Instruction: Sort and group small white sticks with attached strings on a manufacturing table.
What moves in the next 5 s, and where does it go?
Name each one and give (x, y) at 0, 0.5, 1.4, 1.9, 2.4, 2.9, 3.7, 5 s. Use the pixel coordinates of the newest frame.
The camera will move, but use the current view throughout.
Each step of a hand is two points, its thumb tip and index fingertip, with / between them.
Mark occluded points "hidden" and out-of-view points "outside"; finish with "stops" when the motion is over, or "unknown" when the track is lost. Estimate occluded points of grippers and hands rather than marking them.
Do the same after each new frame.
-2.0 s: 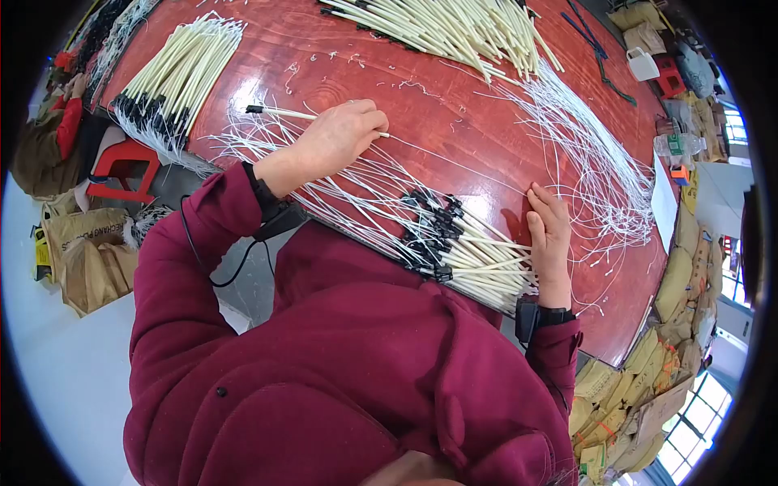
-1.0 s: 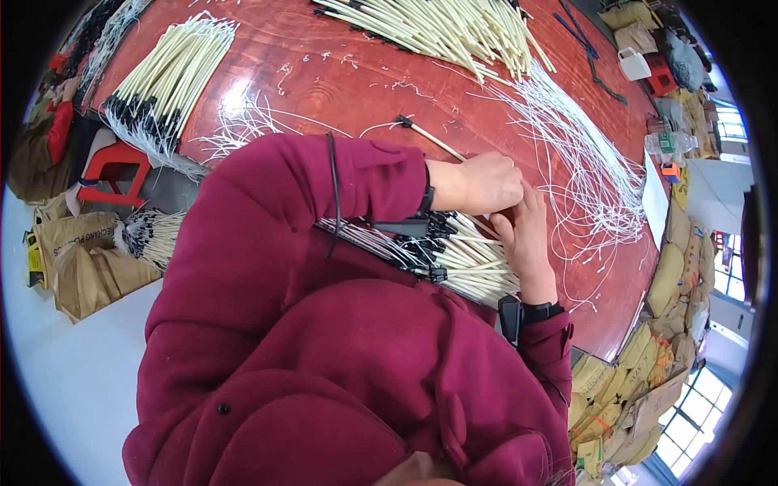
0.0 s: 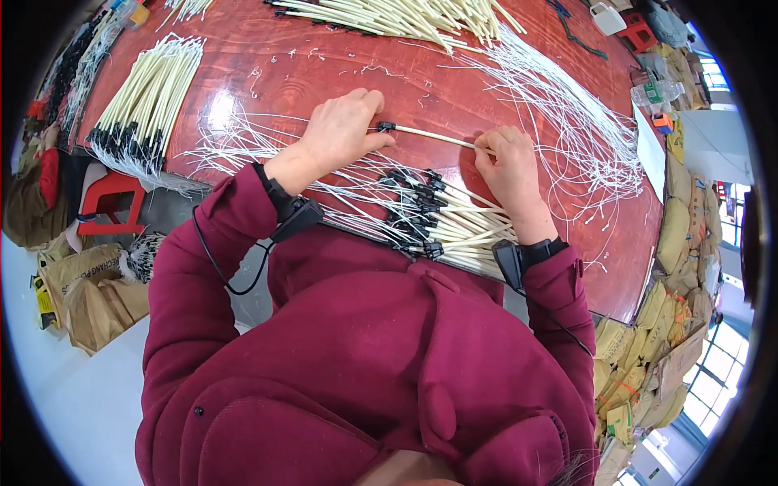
cream stick with black tip: (433, 135) (437, 131) (471, 196) hidden hidden hidden hidden hidden
white string: hidden hidden hidden (552, 148) (545, 155) (465, 141) (459, 133) (458, 133)
left hand: (381, 125)/(370, 115) (398, 124)/(398, 104) (443, 122)/(445, 106) (495, 161)/(507, 142) (506, 148)/(507, 141) (391, 130)/(398, 121) (385, 108)/(381, 103) (421, 62)/(435, 53)
right hand: (482, 146)/(483, 144) (472, 153)/(476, 146) (537, 203)/(538, 193) (583, 186)/(584, 171) (560, 178)/(566, 158) (510, 174)/(520, 144) (519, 184)/(527, 156) (522, 176)/(528, 154)

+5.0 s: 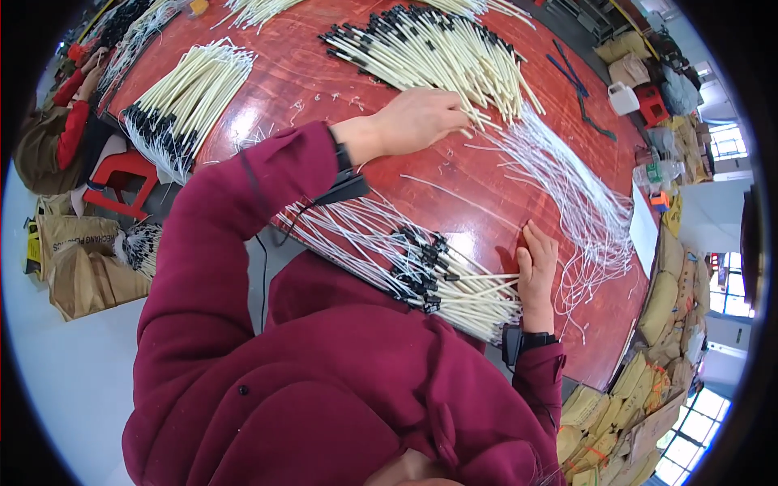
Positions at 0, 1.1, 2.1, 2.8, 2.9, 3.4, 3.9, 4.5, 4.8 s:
cream stick with black tip: hidden (357, 155) (466, 203) (474, 261) (474, 261) hidden hidden hidden hidden
white string: hidden hidden hidden hidden hidden hidden (550, 205) (499, 216) (484, 206)
left hand: (447, 131)/(461, 125) (396, 176)/(402, 172) (433, 183)/(435, 167) (304, 139)/(307, 121) (384, 181)/(396, 156) (458, 282)/(469, 275) (509, 209)/(511, 192) (425, 203)/(437, 198) (412, 195)/(424, 191)
right hand: (518, 247)/(526, 227) (515, 249)/(523, 226) (484, 223)/(487, 209) (499, 289)/(504, 281) (508, 283)/(512, 273) (548, 261)/(548, 246) (555, 252)/(563, 234) (538, 245)/(551, 220) (517, 243)/(528, 216)

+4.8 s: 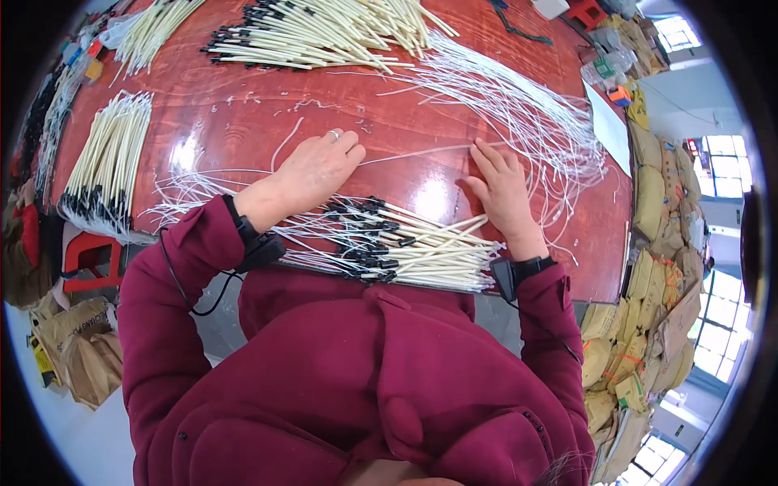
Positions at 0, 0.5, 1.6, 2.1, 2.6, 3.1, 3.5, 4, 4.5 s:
cream stick with black tip: hidden hidden hidden (261, 88) (240, 151) (246, 144) (268, 133) (384, 134) (386, 145)
white string: (421, 152) (412, 146) (404, 151) (401, 149) (398, 148) (399, 148) (406, 148) (459, 163) (319, 115)
left hand: (340, 167)/(350, 158) (328, 148)/(328, 140) (281, 55)/(283, 49) (325, 104)/(337, 91) (300, 148)/(306, 138) (308, 141)/(312, 134) (325, 140)/(329, 135) (412, 159)/(413, 147) (300, 101)/(296, 96)
right hand: (471, 179)/(475, 147) (475, 176)/(481, 139) (470, 196)/(479, 163) (475, 188)/(478, 160) (474, 188)/(477, 159) (470, 189)/(476, 160) (467, 192)/(478, 160) (462, 181)/(478, 138) (442, 161)/(444, 158)

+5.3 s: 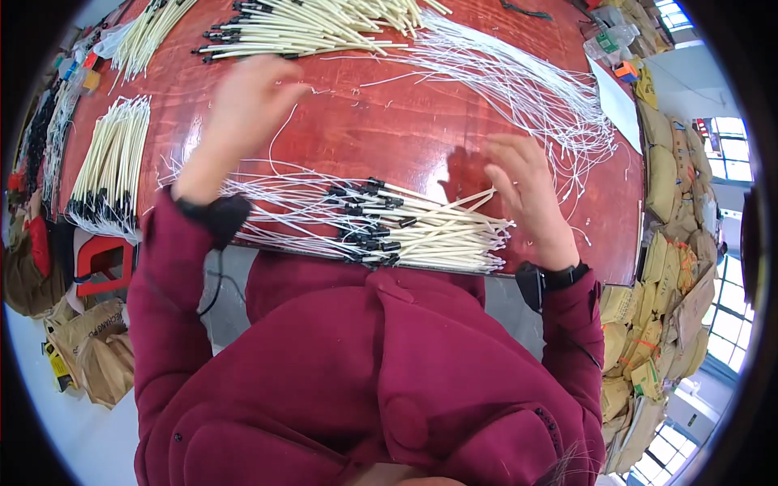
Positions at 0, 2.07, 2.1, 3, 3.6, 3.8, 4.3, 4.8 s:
left hand: (299, 88)/(291, 74) (306, 134)/(293, 135) (304, 133)/(292, 132) (305, 22)/(315, 14) (267, 140)/(271, 133) (269, 150)/(273, 143) (275, 150)/(279, 142) (276, 149)/(279, 142)
right hand: (489, 172)/(488, 147) (473, 178)/(483, 145) (473, 177)/(483, 145) (477, 171)/(484, 145) (480, 168)/(483, 145) unknown

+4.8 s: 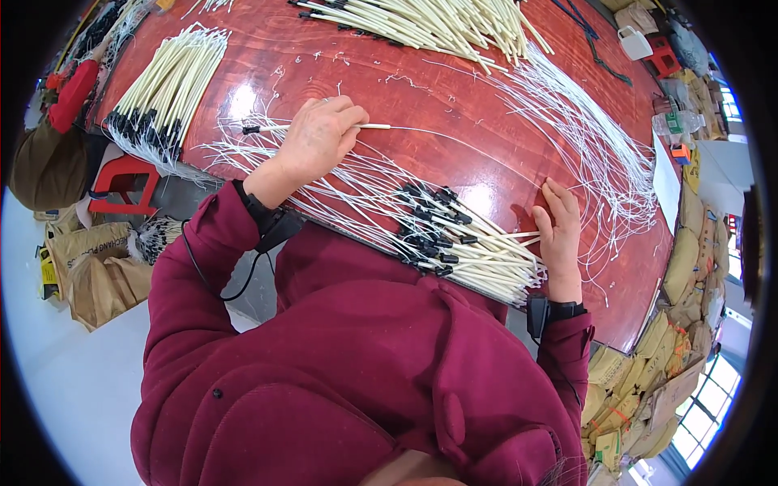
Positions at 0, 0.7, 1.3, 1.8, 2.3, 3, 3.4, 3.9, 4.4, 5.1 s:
cream stick with black tip: (316, 126) (355, 112) (467, 134) (480, 158) (487, 220) hidden hidden hidden hidden hidden
white string: (472, 147) (484, 156) (529, 173) (378, 82) hidden hidden hidden hidden hidden hidden
white string: hidden hidden hidden hidden hidden (564, 160) (526, 170) (495, 148) (472, 147) (474, 149)
left hand: (356, 126)/(361, 121) (387, 123)/(396, 116) (442, 85)/(430, 64) (313, 24)/(318, 25) (280, 62)/(265, 44) (546, 131)/(549, 126) (474, 152)/(481, 148) (439, 123)/(429, 124) (407, 94)/(390, 88) (388, 56)/(401, 51)
right hand: (538, 207)/(545, 186) (536, 208)/(543, 185) (523, 187)/(539, 153) (530, 182)/(532, 179) (536, 251)/(544, 234) (547, 218)/(556, 200) (543, 204)/(557, 178) (538, 206)/(544, 182) stops

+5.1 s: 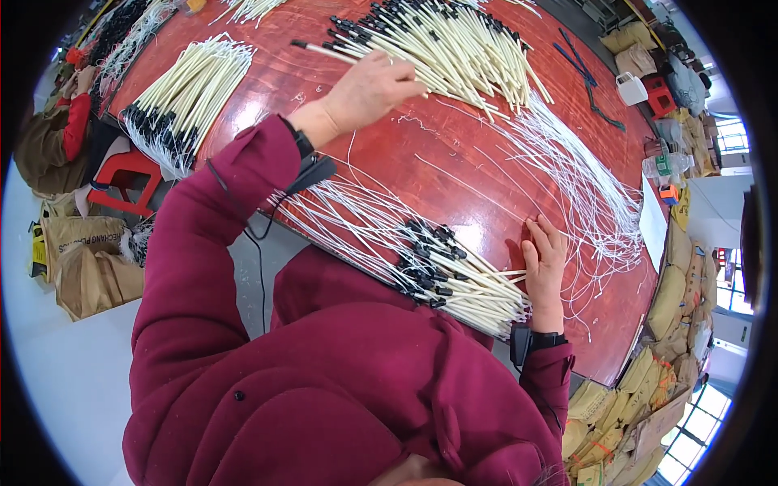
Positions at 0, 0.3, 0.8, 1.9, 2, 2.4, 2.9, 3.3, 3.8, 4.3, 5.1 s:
cream stick with black tip: (357, 63) (333, 129) (343, 129) (356, 132) (376, 142) (453, 176) (452, 181) (484, 223) hidden hidden hidden
white string: (472, 190) (470, 187) (469, 187) (472, 190) (480, 195) (518, 211) (442, 172) (358, 139) hidden hidden hidden
white string: (511, 179) (511, 179) (511, 179) (511, 179) (511, 179) (511, 179) (511, 179) (495, 183) (472, 204) (471, 198) (478, 195)
left hand: (402, 96)/(415, 92) (383, 148)/(394, 138) (393, 151)/(399, 145) (403, 158)/(406, 156) (419, 166)/(421, 165) (491, 217)/(499, 207) (402, 151)/(399, 141) (229, 73)/(224, 71) (366, 120)/(366, 103) (417, 148)/(417, 142) (419, 157)/(418, 153)
right hand: (527, 241)/(531, 221) (523, 242)/(531, 221) (522, 242)/(530, 219) (518, 242)/(529, 218) (519, 242)/(528, 219) (512, 234)/(528, 203) (493, 208)/(496, 198) (534, 256)/(537, 251) (528, 286)/(534, 268) (512, 270)/(520, 243) (522, 266)/(527, 229)

